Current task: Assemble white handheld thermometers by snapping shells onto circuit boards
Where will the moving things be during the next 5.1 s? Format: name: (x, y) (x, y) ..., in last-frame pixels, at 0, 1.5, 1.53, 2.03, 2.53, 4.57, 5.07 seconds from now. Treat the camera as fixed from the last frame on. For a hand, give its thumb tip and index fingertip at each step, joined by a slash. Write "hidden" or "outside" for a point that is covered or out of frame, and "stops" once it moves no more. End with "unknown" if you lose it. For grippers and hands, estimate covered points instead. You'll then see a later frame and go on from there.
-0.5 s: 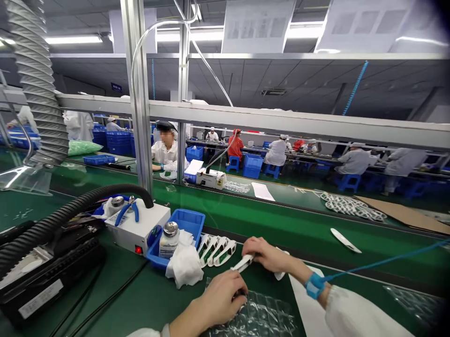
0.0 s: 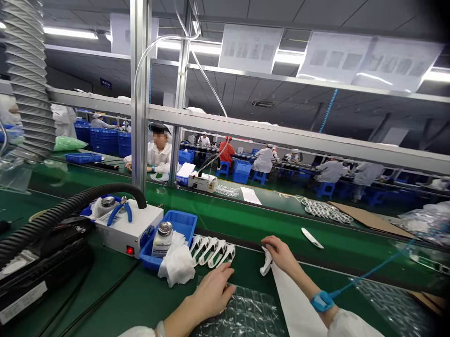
white thermometer body with circuit board: (266, 261) (233, 272) (232, 271) (225, 263) (225, 269) hidden hidden
white thermometer front shell: (312, 238) (312, 238) (312, 238) (279, 229) (271, 235) hidden hidden
left hand: (235, 289)/(237, 273) (242, 283)/(241, 270) (242, 280)/(241, 273) (229, 252)/(233, 261) (231, 258)/(232, 266) unknown
right hand: (266, 245)/(260, 244) (245, 267)/(234, 258) (241, 266)/(231, 255) (284, 234)/(287, 238) (279, 231)/(279, 233) unknown

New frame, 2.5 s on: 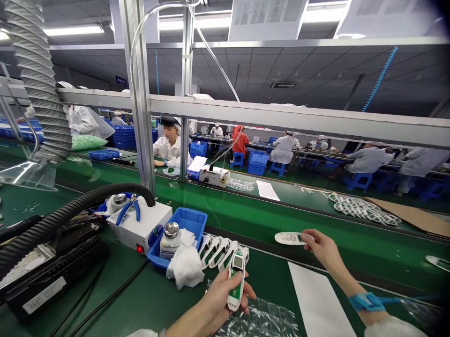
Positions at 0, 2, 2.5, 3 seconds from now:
white thermometer body with circuit board: (237, 278) hidden hidden outside

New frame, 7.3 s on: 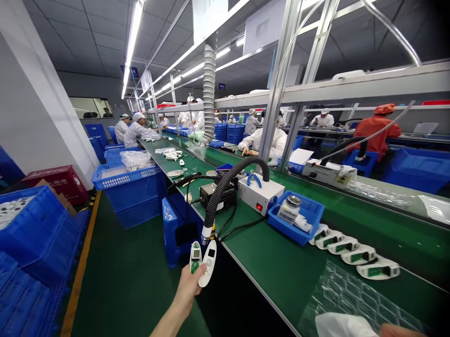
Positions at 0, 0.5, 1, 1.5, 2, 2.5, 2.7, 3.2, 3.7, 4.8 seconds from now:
white thermometer body with circuit board: (195, 259) (232, 297) (240, 276) (261, 246) (262, 247) (262, 249) (265, 248) (266, 241) (300, 253) (322, 303)
white thermometer front shell: (207, 263) (250, 315) (259, 290) (280, 256) (279, 256) (279, 257) (281, 255) (284, 251) (321, 268) (353, 333)
white wiping cloth: hidden hidden (370, 280) (313, 230) stops
white thermometer body with circuit board: hidden outside outside outside (418, 235) (413, 281) (406, 280) stops
left hand: (210, 262)/(204, 272) (245, 310)/(237, 307) (260, 285)/(252, 289) (282, 254)/(271, 254) unknown

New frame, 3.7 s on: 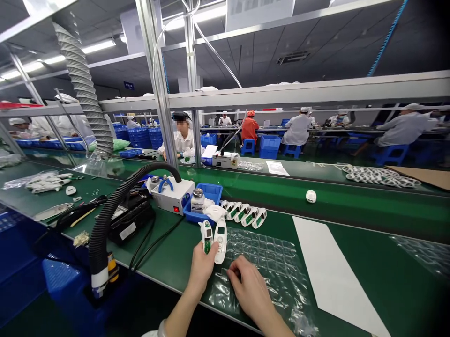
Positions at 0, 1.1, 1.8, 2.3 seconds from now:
white thermometer body with circuit board: (207, 238) (218, 272) (210, 288) outside
white thermometer front shell: (220, 241) (234, 279) (229, 294) (157, 316)
left hand: (219, 241)/(218, 243) (233, 275)/(231, 277) (226, 291)/(225, 293) (114, 321)/(138, 320)
right hand: (232, 269)/(232, 276) (241, 255)/(244, 268) (229, 276)/(236, 281) (143, 302)/(139, 316)

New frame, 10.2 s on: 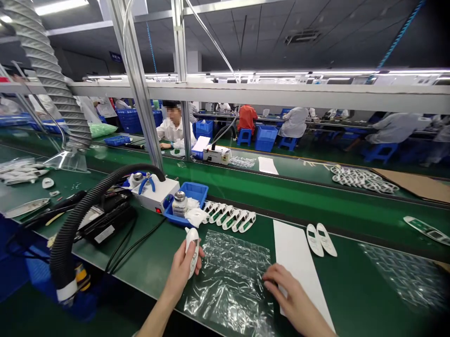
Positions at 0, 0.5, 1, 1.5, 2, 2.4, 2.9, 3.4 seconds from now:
white thermometer body with circuit board: (191, 251) (176, 298) (187, 291) (268, 267) (274, 271) (280, 280) (267, 290) (267, 292)
white thermometer front shell: (194, 254) (179, 301) (189, 294) (271, 270) (278, 274) (283, 283) (268, 292) (268, 294)
left hand: (195, 240)/(200, 240) (193, 304)/(186, 284) (202, 279)/(198, 274) (288, 280)/(278, 271) (290, 284)/(283, 275) (281, 261)/(286, 276) (259, 262)/(273, 285) (260, 264)/(273, 287)

